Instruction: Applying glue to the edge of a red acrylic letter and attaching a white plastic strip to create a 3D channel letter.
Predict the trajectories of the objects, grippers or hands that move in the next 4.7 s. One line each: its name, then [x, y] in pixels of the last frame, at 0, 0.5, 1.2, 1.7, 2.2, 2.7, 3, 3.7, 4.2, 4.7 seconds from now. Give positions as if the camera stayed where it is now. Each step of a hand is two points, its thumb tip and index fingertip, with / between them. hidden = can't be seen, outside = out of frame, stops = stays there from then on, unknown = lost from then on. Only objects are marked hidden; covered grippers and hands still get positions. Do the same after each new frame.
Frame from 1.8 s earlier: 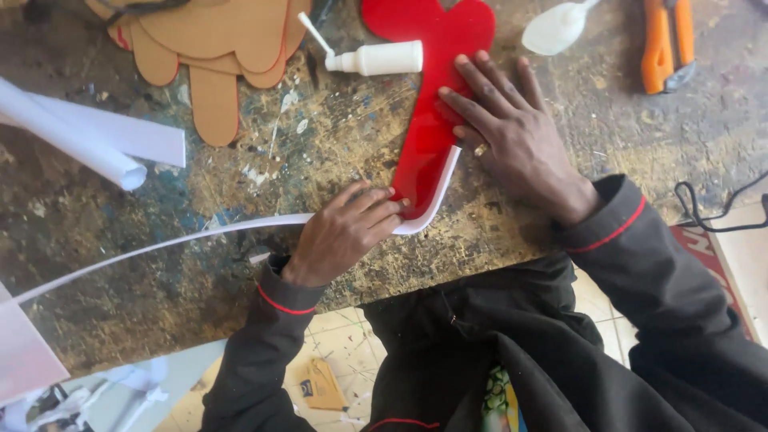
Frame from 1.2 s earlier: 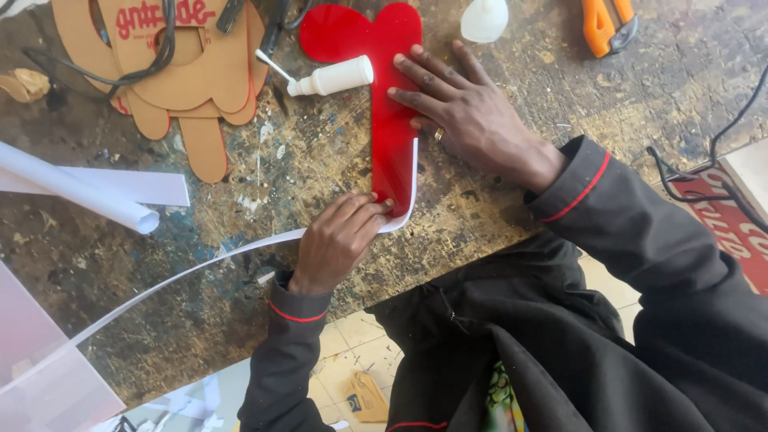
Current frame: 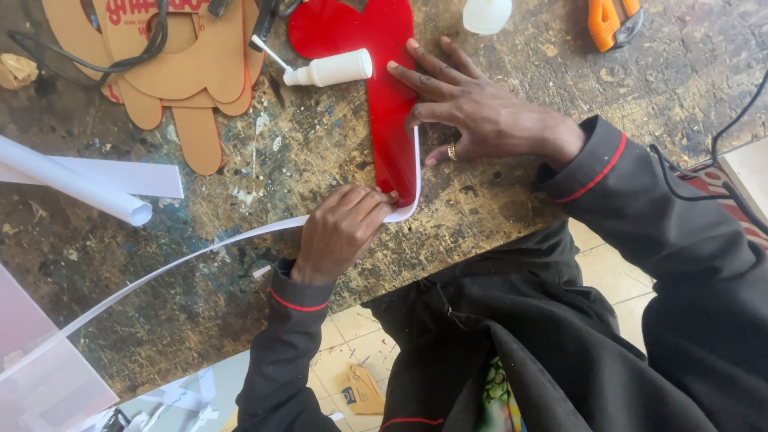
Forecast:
long white plastic strip: [246, 234] [248, 233] [252, 230] [252, 232] [254, 235] [258, 236] [259, 239] [260, 247] stops
left hand: [385, 210]/[389, 204] [383, 209]/[390, 203] [380, 208]/[388, 201] [380, 208]/[387, 204] [396, 211]/[389, 203] [399, 209]/[388, 206] stops
right hand: [430, 169]/[406, 129] [442, 177]/[407, 188] [436, 176]/[380, 190] [417, 200]/[397, 189] [428, 184]/[389, 185] [431, 172]/[389, 181] [425, 175]/[390, 182] [428, 179]/[395, 185] [430, 175]/[394, 188] [423, 179]/[402, 189]

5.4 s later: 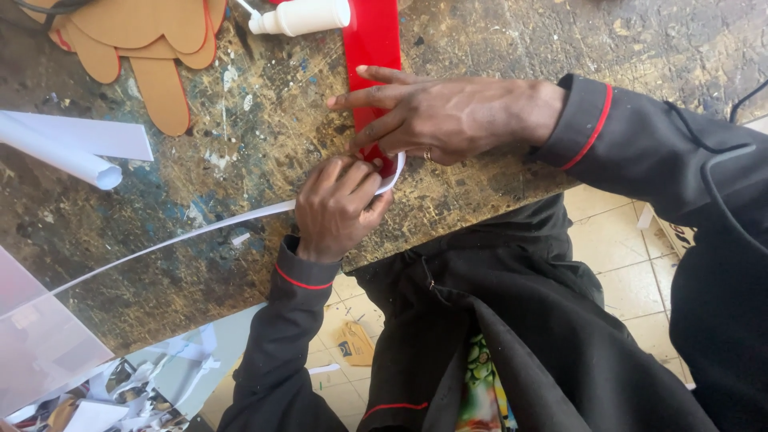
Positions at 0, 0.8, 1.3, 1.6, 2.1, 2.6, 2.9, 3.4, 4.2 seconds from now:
red acrylic letter: [372, 44] [370, 43] [367, 43] [370, 44] [369, 42] [367, 44] [367, 43] [372, 79] [353, 32]
white spray bottle with long nozzle: [308, 16] [308, 16] [308, 16] [308, 16] [308, 16] [308, 16] [308, 16] [284, 26] [359, 99]
right hand: [391, 157]/[371, 158] [403, 167]/[373, 157] [413, 153]/[382, 159] [416, 143]/[373, 158] [418, 148]/[375, 155] [407, 145]/[378, 153] [399, 154]/[375, 156] [295, 24]/[293, 2] [348, 120]/[413, 84]

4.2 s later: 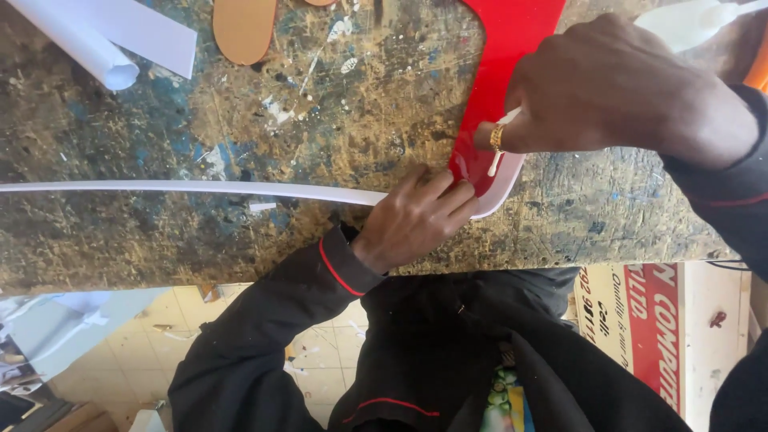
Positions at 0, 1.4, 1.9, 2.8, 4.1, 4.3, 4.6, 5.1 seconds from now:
red acrylic letter: [510, 48] [520, 64] [509, 64] [510, 62] [506, 62] [508, 64] [511, 64] [511, 58]
long white plastic strip: [270, 188] [329, 199] [326, 202] [326, 198] [335, 202] [340, 206] stops
white spray bottle with long nozzle: [510, 119] [564, 66] stops
left hand: [459, 191]/[468, 188] [470, 188]/[464, 202] [471, 186]/[465, 199] [471, 186]/[464, 195] [483, 194]/[466, 201] stops
right hand: [483, 133]/[576, 128] [543, 152]/[513, 149] [532, 147]/[510, 148] [541, 165]/[500, 184] [525, 167]/[495, 179] [525, 168]/[496, 180] [524, 171]/[495, 180] [494, 194]/[486, 168]

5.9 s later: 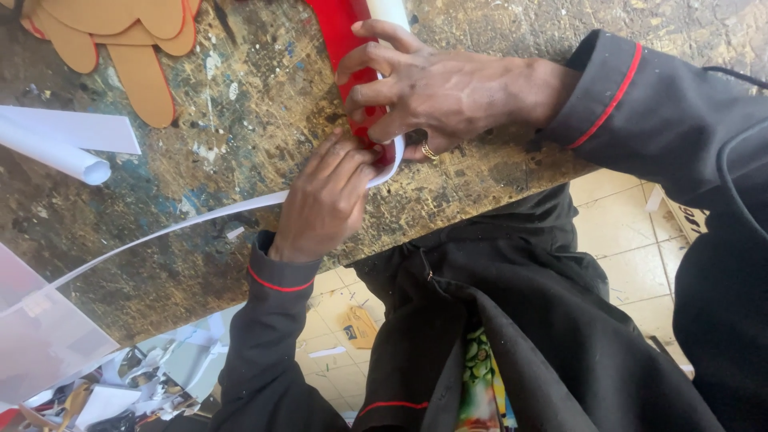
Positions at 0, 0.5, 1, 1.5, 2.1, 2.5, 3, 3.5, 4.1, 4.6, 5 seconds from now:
red acrylic letter: [340, 28] [346, 14] [353, 25] [346, 30] [350, 19] [354, 10] [355, 14] [358, 20] [359, 69] stops
long white plastic strip: [235, 208] [233, 208] [236, 204] [218, 244] [227, 233] [232, 229] [232, 231] [234, 227] [273, 240] [270, 225] [265, 223]
left hand: [360, 175]/[375, 166] [383, 161]/[384, 162] [380, 161]/[383, 160] [375, 175]/[387, 155] [380, 164]/[400, 142] [380, 161]/[401, 140] [372, 157]/[395, 141] [375, 161]/[397, 143] [396, 150]/[396, 148] [398, 139]/[393, 137] [401, 150]/[391, 144]
right hand: [402, 154]/[379, 139] [437, 133]/[382, 118] [426, 131]/[376, 137] [423, 130]/[395, 140] [438, 110]/[400, 114] [449, 94]/[406, 112] [442, 98]/[399, 103] [435, 117]/[408, 101] [410, 133]/[390, 107] [423, 117]/[407, 117] [404, 136]/[414, 118]

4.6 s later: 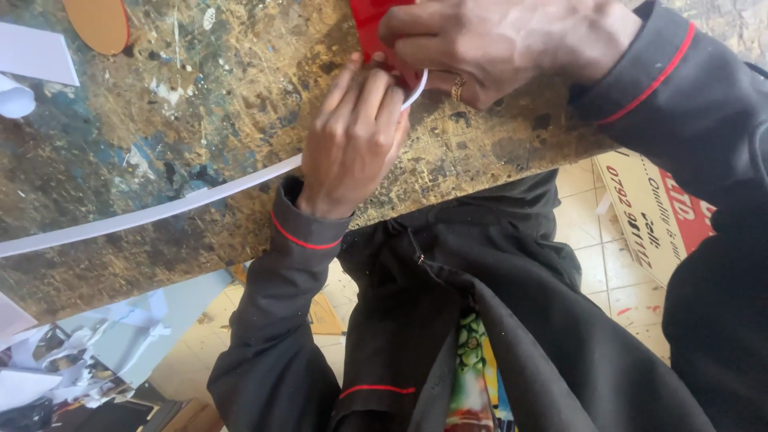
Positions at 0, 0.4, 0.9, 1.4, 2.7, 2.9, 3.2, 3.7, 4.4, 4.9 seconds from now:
red acrylic letter: [368, 20] [371, 12] [374, 12] [389, 24] outside [384, 3] outside [378, 13] [382, 25] [384, 18]
left hand: [400, 99]/[396, 95] [402, 111]/[393, 101] [389, 119]/[393, 95] [379, 110]/[391, 106] [376, 107]/[393, 105] [374, 109]/[394, 103] [381, 113]/[394, 106] [394, 109]/[389, 101] stops
right hand: [433, 73]/[415, 72] [410, 92]/[423, 74] [417, 87]/[412, 65] [427, 87]/[420, 47] [436, 133]/[460, 84] [426, 141]/[447, 86] [391, 173]/[438, 96] [438, 131]/[464, 84] [446, 134]/[462, 106] [481, 87]/[489, 68]

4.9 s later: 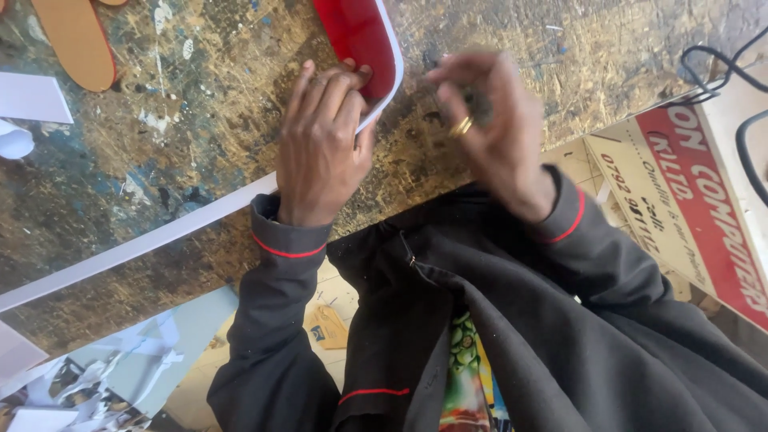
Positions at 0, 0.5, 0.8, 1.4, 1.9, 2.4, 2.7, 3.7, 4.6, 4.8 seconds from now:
red acrylic letter: [353, 26] outside outside outside outside outside outside outside outside outside
long white plastic strip: [238, 198] [214, 204] [218, 202] [232, 201] [229, 199] [230, 198] [231, 200] [217, 199] [196, 213] [192, 218]
translucent squeeze glue bottle: hidden outside outside outside [341, 12] [345, 18] outside outside stops
left hand: [371, 110]/[364, 104] [371, 112]/[371, 95] [374, 113]/[373, 83] [381, 121]/[367, 78] [373, 118]/[365, 85] [375, 117]/[368, 84] [375, 114]/[368, 74] [363, 111]/[372, 86] [352, 122]/[369, 104] [355, 133]/[371, 108]
right hand: [447, 80]/[451, 61] outside outside [297, 11]/[315, 2] [315, 33]/[326, 19] [325, 33]/[321, 11] outside [384, 37]/outside [370, 36]/outside [373, 39]/outside

